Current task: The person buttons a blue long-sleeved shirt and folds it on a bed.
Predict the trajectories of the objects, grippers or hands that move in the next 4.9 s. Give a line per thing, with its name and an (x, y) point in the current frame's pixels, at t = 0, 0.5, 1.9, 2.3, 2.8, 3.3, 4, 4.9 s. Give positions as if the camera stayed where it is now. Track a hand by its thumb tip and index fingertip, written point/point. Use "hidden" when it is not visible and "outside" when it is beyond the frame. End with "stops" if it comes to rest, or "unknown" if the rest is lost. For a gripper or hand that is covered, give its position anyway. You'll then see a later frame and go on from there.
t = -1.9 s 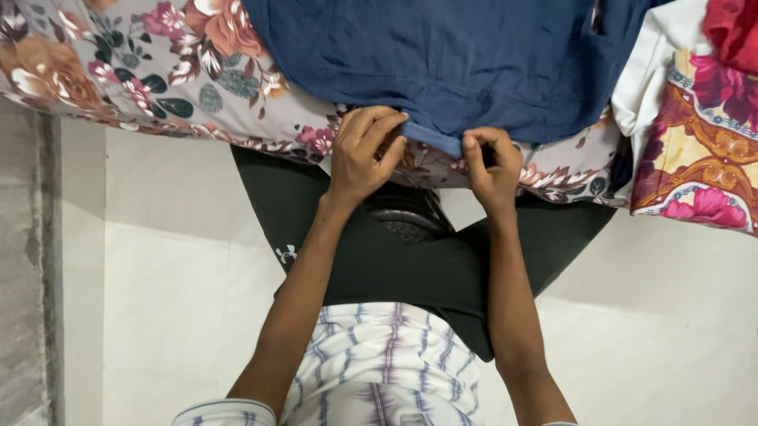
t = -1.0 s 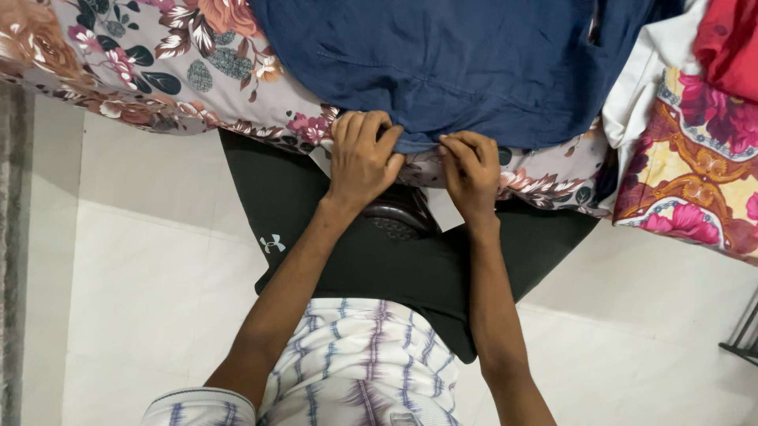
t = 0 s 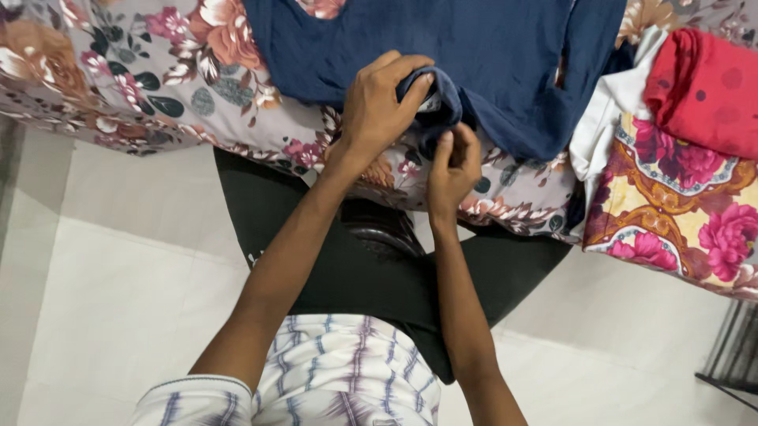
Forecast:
blue long-sleeved shirt: (456, 24) (474, 20) (460, 20) (442, 10) outside outside outside (462, 19)
left hand: (429, 75)/(428, 60) (426, 75)/(425, 62) (405, 131)/(397, 104) (378, 165)/(379, 147) (302, 103)/(280, 84) (276, 40)/(270, 48) (278, 59)/(270, 64) (310, 73)/(304, 82)
right hand: (446, 133)/(455, 123) (425, 136)/(453, 124) (451, 145)/(461, 130) (446, 162)/(451, 141) (461, 171)/(466, 162) (439, 6)/outside outside outside

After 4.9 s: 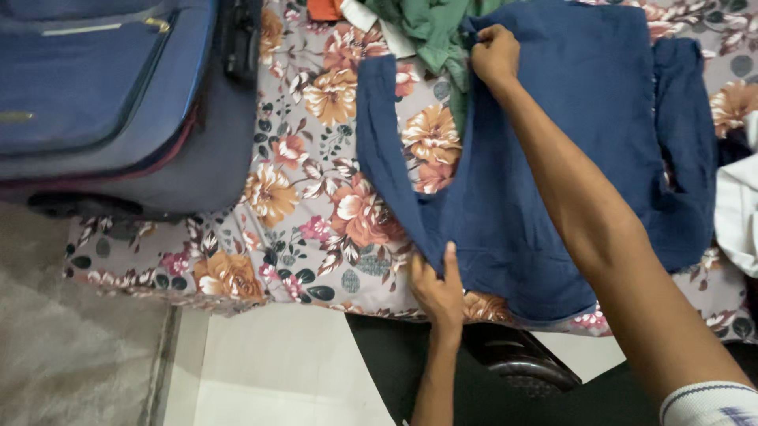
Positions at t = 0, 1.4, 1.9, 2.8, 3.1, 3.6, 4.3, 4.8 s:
blue long-sleeved shirt: (557, 154) (567, 170) (563, 171) (581, 145) stops
left hand: (452, 248)/(443, 253) (500, 274)/(499, 264) (504, 272)/(500, 261) (501, 269)/(498, 260) (506, 274)/(497, 268) (504, 276)/(497, 269) (498, 287)/(514, 261) (500, 291)/(517, 271)
right hand: (481, 42)/(481, 35) (534, 21)/(534, 9) (507, 16)/(510, 13) (478, 80)/(494, 55) (374, 141)/(390, 113) (463, 85)/(461, 85) outside outside

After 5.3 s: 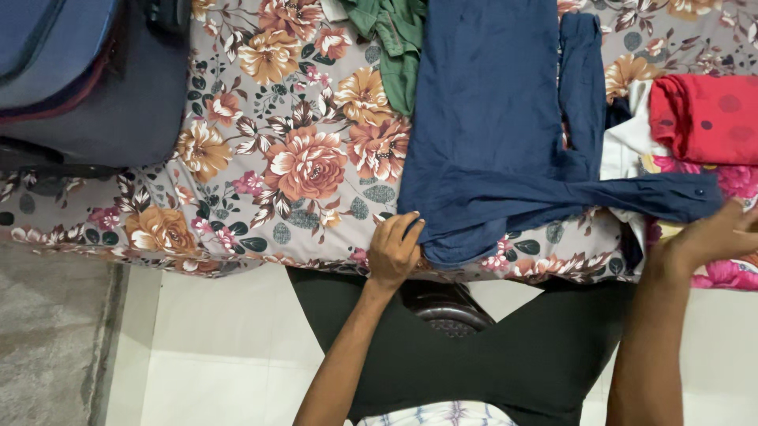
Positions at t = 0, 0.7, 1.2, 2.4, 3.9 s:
blue long-sleeved shirt: (489, 106) (479, 121) (477, 128) (492, 124) (492, 119)
right hand: (733, 197)/(748, 201) (456, 32)/(470, 9) (398, 38)/(422, 4) (639, 218)/(657, 180) (717, 225)/(744, 185)

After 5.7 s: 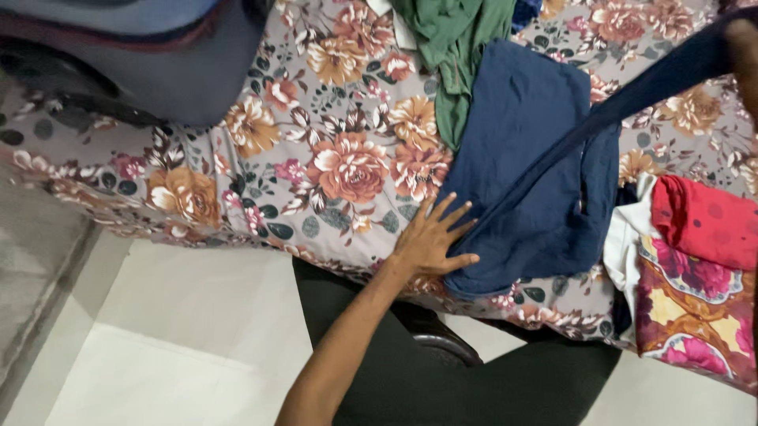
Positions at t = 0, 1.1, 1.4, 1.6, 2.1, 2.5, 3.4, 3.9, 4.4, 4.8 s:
blue long-sleeved shirt: (521, 166) (519, 174) (518, 175) (526, 157) (531, 170) (533, 174) (539, 178) (544, 184) (557, 184) (551, 184)
left hand: (477, 262)/(471, 222) (461, 228)/(450, 226) (456, 224)/(448, 224) (459, 224)/(449, 225) (461, 232)/(452, 230) (456, 229)/(449, 233) (487, 248)/(481, 204) (486, 251)/(479, 210) (485, 250)/(479, 217) (563, 209)/(562, 179)
right hand: (728, 63)/(729, 61) (499, 37)/(506, 30) (501, 42)/(519, 21) (505, 68)/(525, 48) (511, 207)/(516, 194) (500, 213)/(510, 198) (512, 213)/(516, 202) (526, 219)/(531, 209) (607, 266)/(636, 265) (604, 260)/(611, 252)

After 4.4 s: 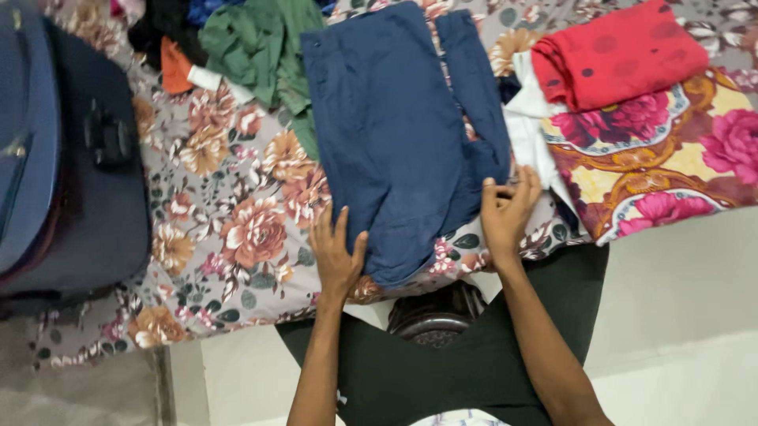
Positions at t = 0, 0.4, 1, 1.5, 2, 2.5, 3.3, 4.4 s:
blue long-sleeved shirt: (391, 136) (393, 137) (395, 142) (404, 143) (387, 139) (379, 133) (375, 153) (372, 154)
left hand: (365, 233)/(344, 208) (400, 158)/(381, 134) (485, 89)/(452, 84) (393, 32)/(388, 34) (261, 170)/(249, 167) (265, 184)/(249, 179) (291, 255)/(281, 256) (286, 249)/(271, 246)
right hand: (487, 178)/(516, 161) (490, 171)/(505, 155) (460, 183)/(474, 151) (452, 195)/(467, 160) (431, 214)/(437, 193) (430, 216)/(430, 208) (468, 226)/(470, 220) (471, 223)/(465, 212)

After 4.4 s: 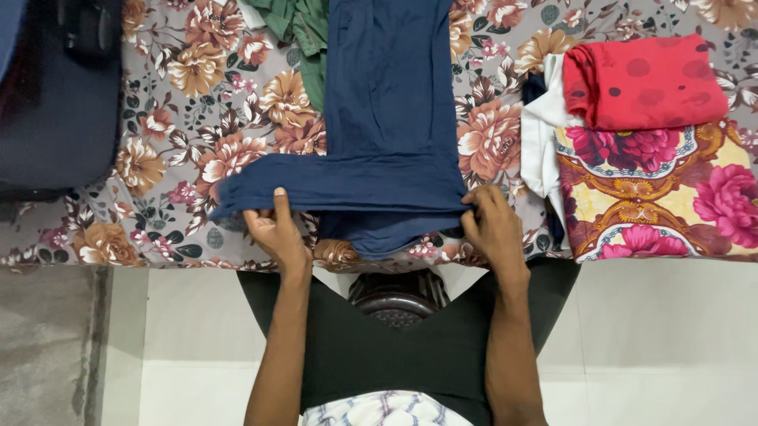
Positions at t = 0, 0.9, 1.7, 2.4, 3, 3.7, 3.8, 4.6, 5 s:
blue long-sleeved shirt: (391, 116) (375, 108) (380, 120) (378, 117) (381, 97) (382, 98) (385, 94) (392, 105) (395, 98)
left hand: (277, 193)/(262, 186) (277, 201)/(261, 201) (290, 197)/(280, 209) (287, 198)/(272, 197) (291, 195)/(279, 203) (280, 193)/(243, 188) (271, 190)/(234, 184) (224, 125)/(199, 126) outside
right hand: (469, 212)/(467, 199) (458, 174)/(462, 161) outside (391, 6)/outside (431, 56)/(431, 41) (445, 167)/(444, 139) (448, 166)/(448, 139) (452, 170)/(454, 143) (453, 170)/(454, 142)

